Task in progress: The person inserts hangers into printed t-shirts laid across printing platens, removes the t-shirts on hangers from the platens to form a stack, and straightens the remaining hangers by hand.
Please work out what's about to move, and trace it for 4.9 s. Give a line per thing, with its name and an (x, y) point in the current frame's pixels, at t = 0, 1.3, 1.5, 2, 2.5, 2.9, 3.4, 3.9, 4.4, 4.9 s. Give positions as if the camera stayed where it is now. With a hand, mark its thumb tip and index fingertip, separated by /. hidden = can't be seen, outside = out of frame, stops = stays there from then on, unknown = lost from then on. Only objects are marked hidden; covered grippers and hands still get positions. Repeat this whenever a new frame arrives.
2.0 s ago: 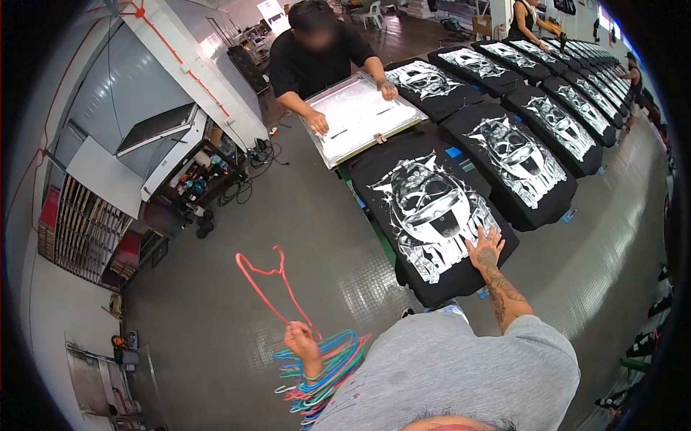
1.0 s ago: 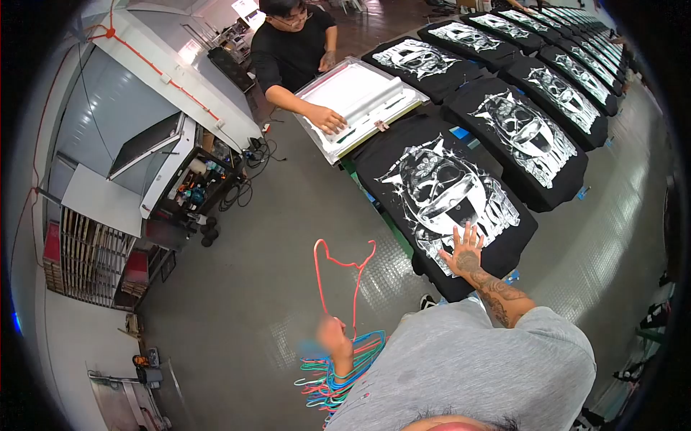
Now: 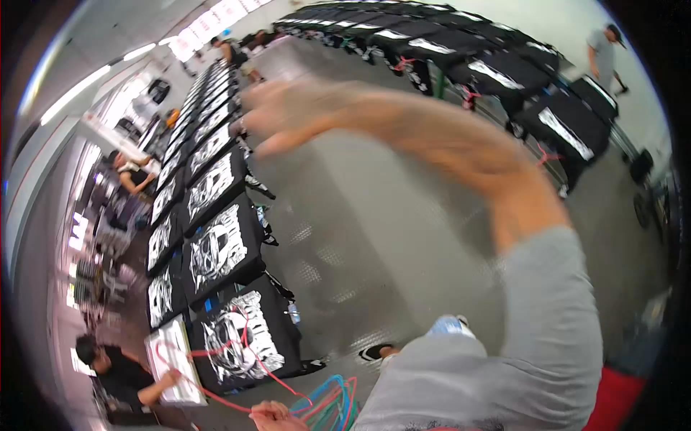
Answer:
red plastic hanger: (227, 364) (556, 120) (546, 127) (553, 123) (563, 138) (566, 172) (551, 276) (560, 285) (584, 255) (600, 234)
bunch of multicolored hangers: (326, 405) (462, 128) (470, 127) (527, 163) (584, 225) (603, 310) (595, 404) (605, 405) (624, 360) (646, 316)
left hand: (255, 414)/(272, 411) (532, 115)/(529, 128) (529, 107)/(529, 119) (543, 116)/(545, 126) (579, 153)/(558, 146) (586, 220)/(579, 230) (603, 344)/(591, 343) (609, 351)/(600, 351) (638, 285)/(630, 285) (652, 273)/(646, 270)
right hand: (271, 145)/(246, 123) (546, 170)/(535, 145) (534, 161)/(533, 164) (578, 153)/(574, 159) (583, 158)/(580, 169) (594, 168)/(589, 177) (570, 272)/(571, 266) (584, 270)/(585, 270) (600, 253)/(603, 257) (617, 243)/(615, 247)

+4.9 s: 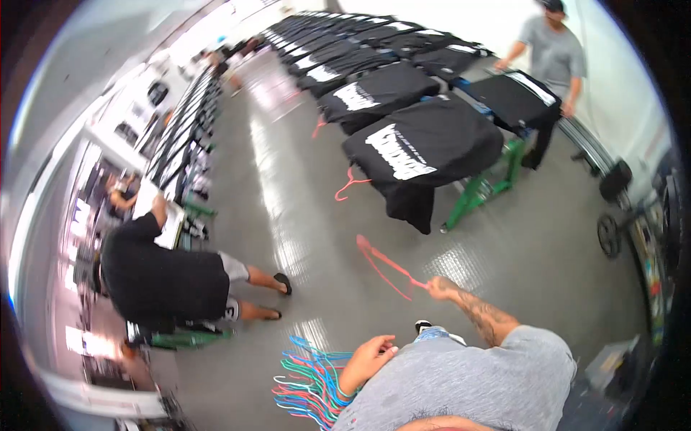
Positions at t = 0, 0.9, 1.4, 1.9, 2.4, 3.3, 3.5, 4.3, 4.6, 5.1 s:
red plastic hanger: (389, 269) (420, 336) (455, 337) (534, 347) (536, 363) (588, 279) (594, 254) (597, 222) (592, 163) (562, 95)
bunch of multicolored hangers: (311, 383) (274, 391) (308, 388) (423, 369) (503, 289) (541, 182) (556, 177) (575, 149) (563, 122) (574, 121)
left hand: (397, 349)/(393, 337) (322, 368)/(327, 361) (387, 386)/(390, 376) (501, 364)/(498, 355) (560, 327)/(557, 321) (593, 202)/(587, 205) (595, 186)/(590, 188) (602, 154)/(596, 156) (586, 121)/(583, 122) (575, 115)/(562, 98)
right hand: (425, 286)/(432, 289) (427, 371)/(430, 364) (458, 385)/(460, 381) (514, 368)/(517, 371) (515, 381)/(514, 385) (571, 287)/(571, 286) (584, 263)/(584, 263) (594, 230)/(595, 232) (598, 182)/(598, 184) (586, 117)/(583, 117)

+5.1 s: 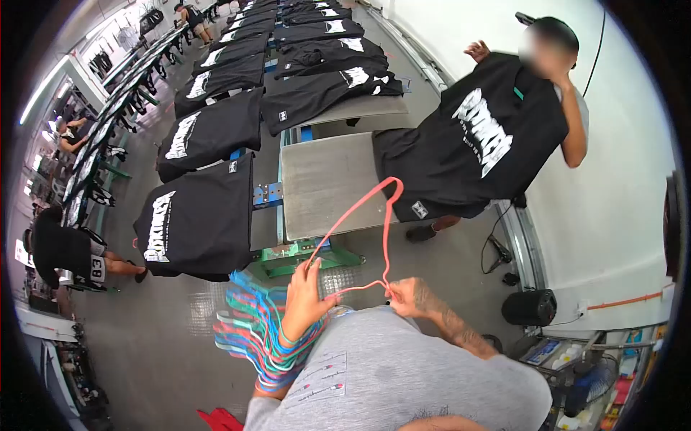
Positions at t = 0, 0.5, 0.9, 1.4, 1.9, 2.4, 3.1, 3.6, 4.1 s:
red plastic hanger: (358, 242) (346, 281) (357, 281) (249, 277) (263, 255) (302, 208) (354, 192) (353, 257) (288, 319)
bunch of multicolored hangers: (262, 329) (327, 416) (326, 419) (284, 394) (308, 367) (328, 321) (328, 314) (288, 372) (269, 418)
left hand: (338, 298)/(321, 259) (362, 343)/(338, 327) (360, 351)/(343, 336) (295, 347)/(280, 336) (319, 324)/(303, 311) (356, 280)/(336, 269) (381, 268)/(360, 256) (350, 328)/(330, 315) (313, 371)/(289, 363)
right hand: (394, 302)/(391, 296) (413, 295)/(405, 290) (421, 306)/(412, 301) (433, 289)/(437, 286) (456, 257)/(469, 258) (477, 203)/(486, 211) (507, 171)/(515, 194) (483, 220)/(475, 234) (326, 369)/(316, 362)

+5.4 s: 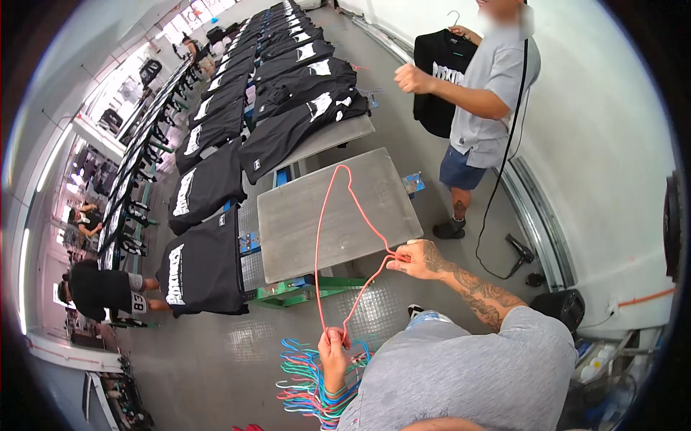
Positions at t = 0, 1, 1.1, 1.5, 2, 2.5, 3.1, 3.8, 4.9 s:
red plastic hanger: (348, 250) (261, 227) (249, 240) (258, 267) (204, 224) (106, 270) (87, 346) (82, 353) hidden
bunch of multicolored hangers: (318, 383) (271, 414) (264, 421) (254, 429) (218, 412) (211, 409) (185, 415) (173, 415) (130, 357)
left hand: (332, 330)/(344, 335) (286, 373)/(284, 365) (273, 379)/(274, 375) (246, 395)/(250, 395) (214, 361)/(218, 363) (193, 344)/(197, 348) (164, 368)/(168, 370) (153, 372)/(157, 374) (122, 322)/(124, 323)
right hand: (390, 266)/(404, 262) (276, 265)/(285, 282) (266, 270)/(274, 285) (268, 291)/(273, 305) (208, 260)/(212, 274) (95, 273)/(104, 268) (86, 360)/(89, 351) (80, 364)/(79, 356) (77, 317)/(79, 313)

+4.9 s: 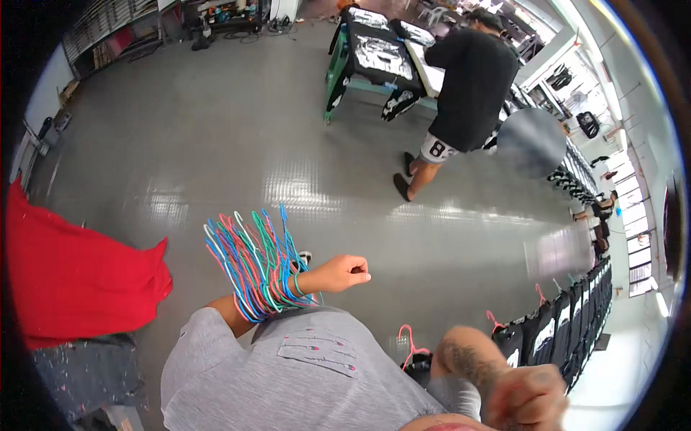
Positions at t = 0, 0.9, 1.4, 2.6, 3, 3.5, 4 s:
red plastic hanger: hidden (364, 261) (436, 267) (474, 292) (501, 290) (460, 240) (461, 202)
bunch of multicolored hangers: (257, 267) (284, 164) (321, 159) (462, 258) (454, 243) (428, 203) (434, 178)
left hand: (368, 279)/(362, 279) (376, 184)/(370, 187) (386, 200)/(380, 201) (474, 277)/(471, 275) (483, 268)/(481, 268) (467, 280)/(471, 281) (465, 254)/(470, 259)
right hand: outside (355, 294)/(365, 302) (404, 274)/(397, 290) (463, 311)/(462, 310) (518, 317)/(516, 310) (501, 236)/(498, 233) (495, 199)/(505, 194)

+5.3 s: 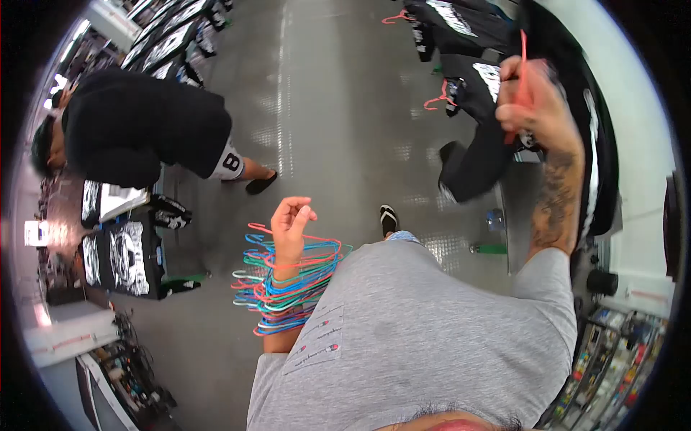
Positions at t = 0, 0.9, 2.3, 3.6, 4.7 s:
bunch of multicolored hangers: (289, 280) (289, 204) (272, 76) (228, 63) (240, 39)
black printed shirt on red hanger: (545, 129) (334, 99) (302, 66) (268, 63) (283, 46)
black printed shirt on red hanger: (480, 86) (480, 86) (475, 59) (290, 1) outside
left hand: (306, 207)/(309, 201) (291, 133)/(290, 131) (296, 41)/(289, 33) (255, 30)/(254, 26) (279, 13)/(279, 7)
right hand: (506, 103)/(503, 78) (327, 47)/(336, 58) (448, 82)/(443, 80) outside (282, 8)/(283, 9)

